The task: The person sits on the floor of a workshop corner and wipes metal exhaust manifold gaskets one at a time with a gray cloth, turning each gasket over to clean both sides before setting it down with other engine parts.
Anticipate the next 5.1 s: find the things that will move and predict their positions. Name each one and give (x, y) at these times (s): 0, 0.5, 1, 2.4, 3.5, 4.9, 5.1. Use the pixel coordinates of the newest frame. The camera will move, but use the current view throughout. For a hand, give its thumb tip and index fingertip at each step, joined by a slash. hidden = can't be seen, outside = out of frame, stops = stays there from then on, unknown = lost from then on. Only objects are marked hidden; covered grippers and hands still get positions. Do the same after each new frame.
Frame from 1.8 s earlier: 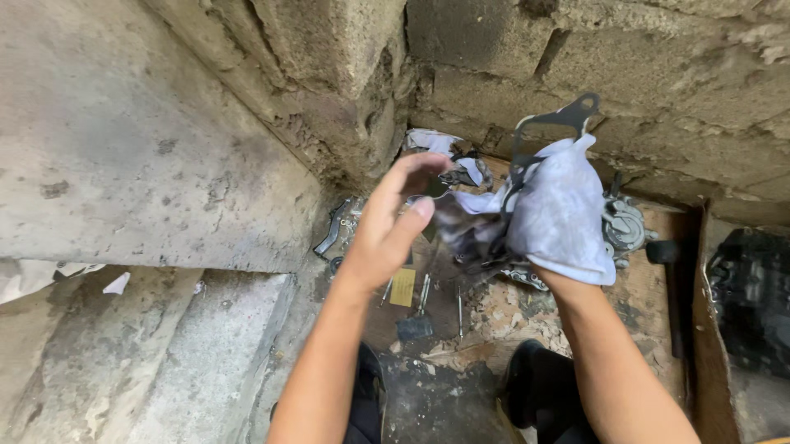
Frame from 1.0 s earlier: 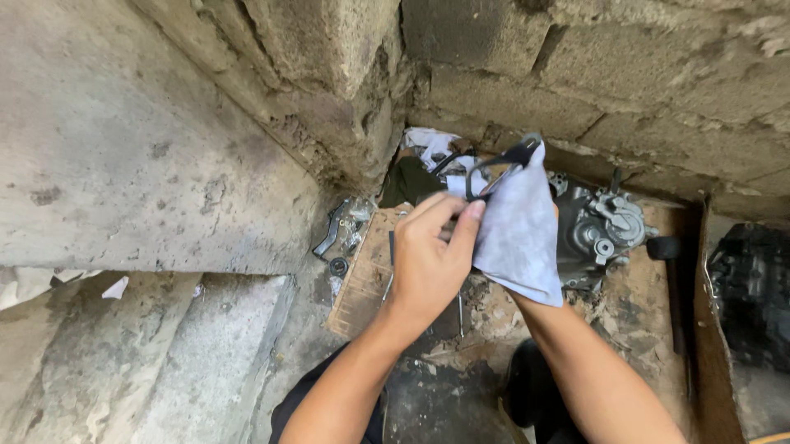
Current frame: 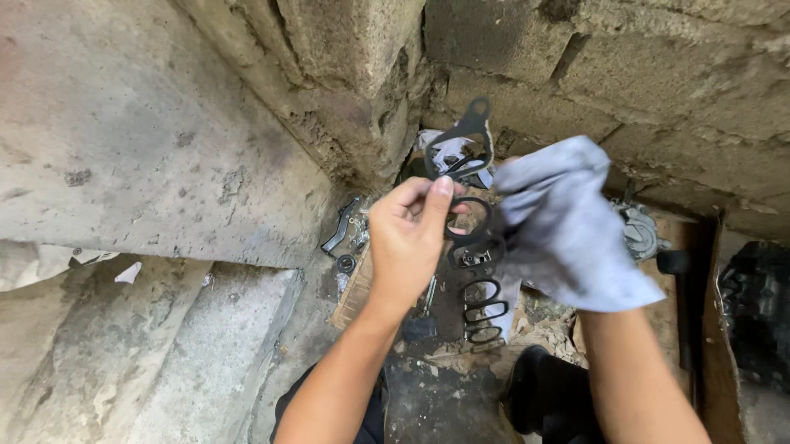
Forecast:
long metal manifold gasket: (476, 265) (459, 253) (452, 196) (487, 200) (548, 254) (553, 286) (567, 277)
light blue-gray wiping cloth: (565, 224) (542, 221) (466, 261) (479, 237) (515, 256) (528, 314) (529, 317)
left hand: (447, 182)/(460, 192) (396, 162)/(417, 172) (439, 165)/(446, 169) (477, 236)/(490, 225) (483, 227)/(500, 242) (511, 280)/(522, 315) (526, 309)/(546, 310)
right hand: (544, 166)/(526, 160) (532, 150)/(510, 150) (447, 215)/(437, 206) (499, 215)/(481, 174) (638, 144)/(589, 158) (638, 136)/(600, 157) (672, 129)/(631, 149)

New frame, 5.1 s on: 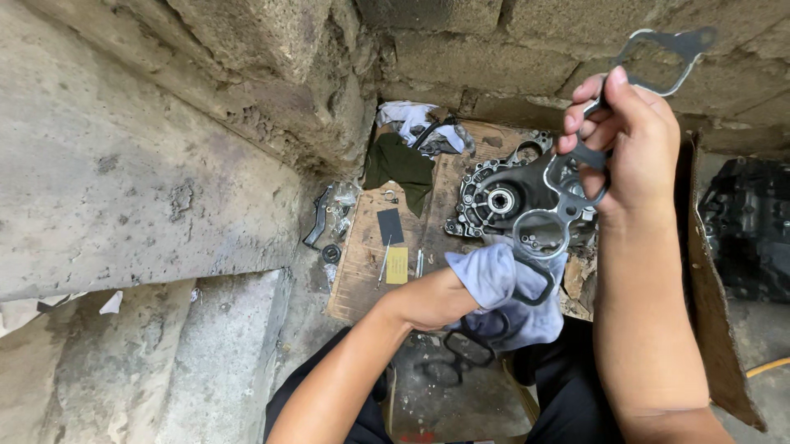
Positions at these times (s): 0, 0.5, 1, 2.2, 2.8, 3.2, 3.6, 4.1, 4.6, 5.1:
long metal manifold gasket: (539, 241) (527, 250) (520, 247) (525, 251) (559, 259) (539, 250) (534, 257) (539, 235) (511, 201) (495, 200)
light blue-gray wiping cloth: (509, 286) (502, 267) (498, 265) (495, 262) (508, 300) (522, 292) (528, 295) (511, 274) (498, 248) (480, 241)
left hand: (504, 280)/(525, 276) (525, 279)/(526, 261) (515, 277)/(524, 252) (505, 247)/(521, 247) (519, 303)/(537, 290) (537, 293)/(557, 276) (548, 309)/(559, 273) (528, 298)/(535, 277) (513, 255)/(517, 234) (500, 247)/(504, 233)
right hand: (623, 69)/(584, 96) (588, 83)/(554, 113) (571, 84)/(537, 109) (571, 86)/(537, 116) (692, 63)/(647, 99) (604, 77)/(565, 112) (574, 86)/(542, 121) (634, 62)/(575, 61) (544, 138)/(508, 154) (529, 224)/(504, 208)

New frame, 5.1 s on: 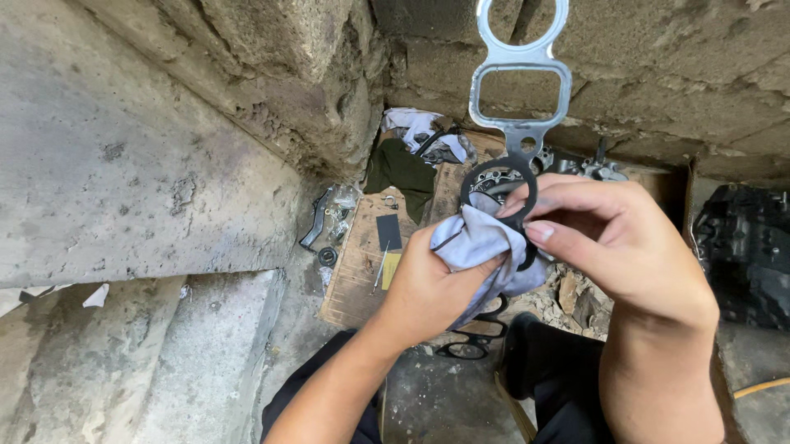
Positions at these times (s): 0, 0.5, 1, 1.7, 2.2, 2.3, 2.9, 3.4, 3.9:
long metal manifold gasket: (501, 207) (512, 221) (513, 230) (485, 203) (462, 195) (462, 194) (465, 190) (456, 187) (460, 194)
light blue-gray wiping cloth: (484, 247) (487, 263) (489, 269) (433, 210) (427, 209) (429, 208) (435, 205) (419, 203) (419, 209)
left hand: (504, 254)/(509, 240) (505, 274)/(509, 262) (507, 280)/(507, 270) (451, 229)/(471, 209) (440, 196)/(452, 196) (439, 196)/(456, 194) (447, 203)/(453, 212) (431, 196)/(446, 188) (433, 199)/(448, 191)
right hand: (535, 232)/(510, 215) (545, 249)/(523, 238) (542, 256)/(523, 242) (512, 212)/(506, 219) (482, 214)/(486, 189) (481, 212)/(485, 195) (481, 205)/(485, 200) (539, 200)/(549, 190) (502, 216)/(489, 215)

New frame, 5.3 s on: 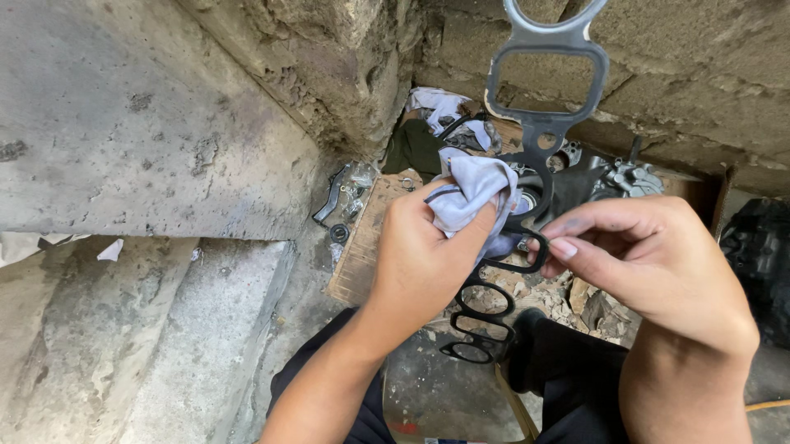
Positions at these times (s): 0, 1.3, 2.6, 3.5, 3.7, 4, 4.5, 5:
long metal manifold gasket: (521, 207) (526, 196) (521, 143) (520, 152) (523, 150) (533, 161) (523, 162) (528, 173)
light blue-gray wiping cloth: (475, 197) (481, 200) (521, 206) (520, 216) (522, 216) (530, 219) (519, 227) (556, 222)
left hand: (493, 205)/(501, 197) (492, 194)/(509, 192) (520, 208)/(527, 168) (507, 200)/(514, 169) (511, 206)/(511, 152) (515, 223)/(518, 166) (516, 207)/(517, 158) (520, 220)/(524, 153)
right hand: (557, 244)/(542, 236) (528, 187)/(500, 157) (538, 188)/(546, 169) (550, 183)/(531, 166) (550, 190)/(531, 167) (550, 173)/(531, 178) (541, 202)/(525, 175) (588, 175)/(569, 160)

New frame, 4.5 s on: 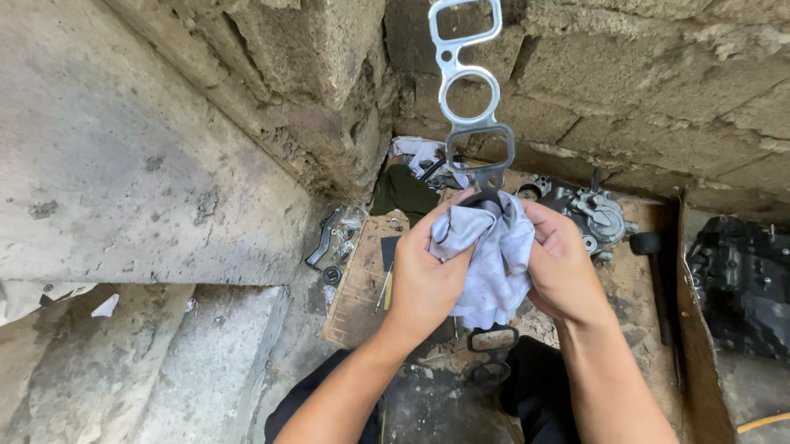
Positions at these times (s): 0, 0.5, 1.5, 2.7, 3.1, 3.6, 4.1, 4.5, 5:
long metal manifold gasket: (484, 197) (488, 206) (486, 210) (472, 193) (488, 185) (495, 177) (469, 169) (461, 163) (433, 182)
light blue-gray wiping cloth: (486, 253) (516, 247) (532, 246) (459, 238) (489, 220) (441, 223) (475, 214) stops
left hand: (481, 235)/(477, 194) (484, 246)/(481, 190) (473, 247)/(476, 191) (433, 202)/(441, 181) (484, 237)/(494, 231) (355, 209)/(406, 192) (465, 223)/(474, 226) (463, 227)/(474, 223) (419, 212)/(432, 212)
right hand: (503, 230)/(489, 208) (540, 205)/(523, 194) (525, 210)/(514, 188) (488, 231)/(470, 238) (499, 223)/(488, 219) (515, 222)/(516, 191) (485, 228)/(478, 216) (483, 218)/(474, 213) (534, 201)/(492, 189)

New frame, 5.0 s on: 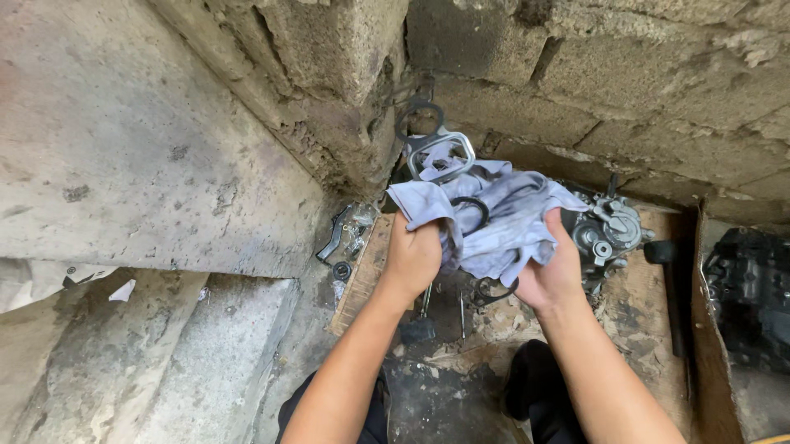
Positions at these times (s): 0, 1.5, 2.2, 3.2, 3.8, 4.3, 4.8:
long metal manifold gasket: (451, 183) (541, 181) (525, 173) (493, 177) (514, 186) (508, 183) (506, 188)
light blue-gray wiping cloth: (491, 220) (507, 251) (514, 238) (498, 257) (513, 262) (513, 259) (520, 259)
left hand: (436, 212)/(448, 212) (488, 255)/(502, 246) (490, 253)/(486, 244) (462, 261)/(471, 268) (491, 284)/(506, 263) (483, 282)/(499, 266) (480, 279)/(493, 266)
right hand: (552, 205)/(509, 192) (515, 245)/(502, 242) (508, 235)/(506, 224) (511, 260)/(505, 242) (512, 261)/(507, 241) (503, 267)/(504, 248) (517, 265)/(516, 247)

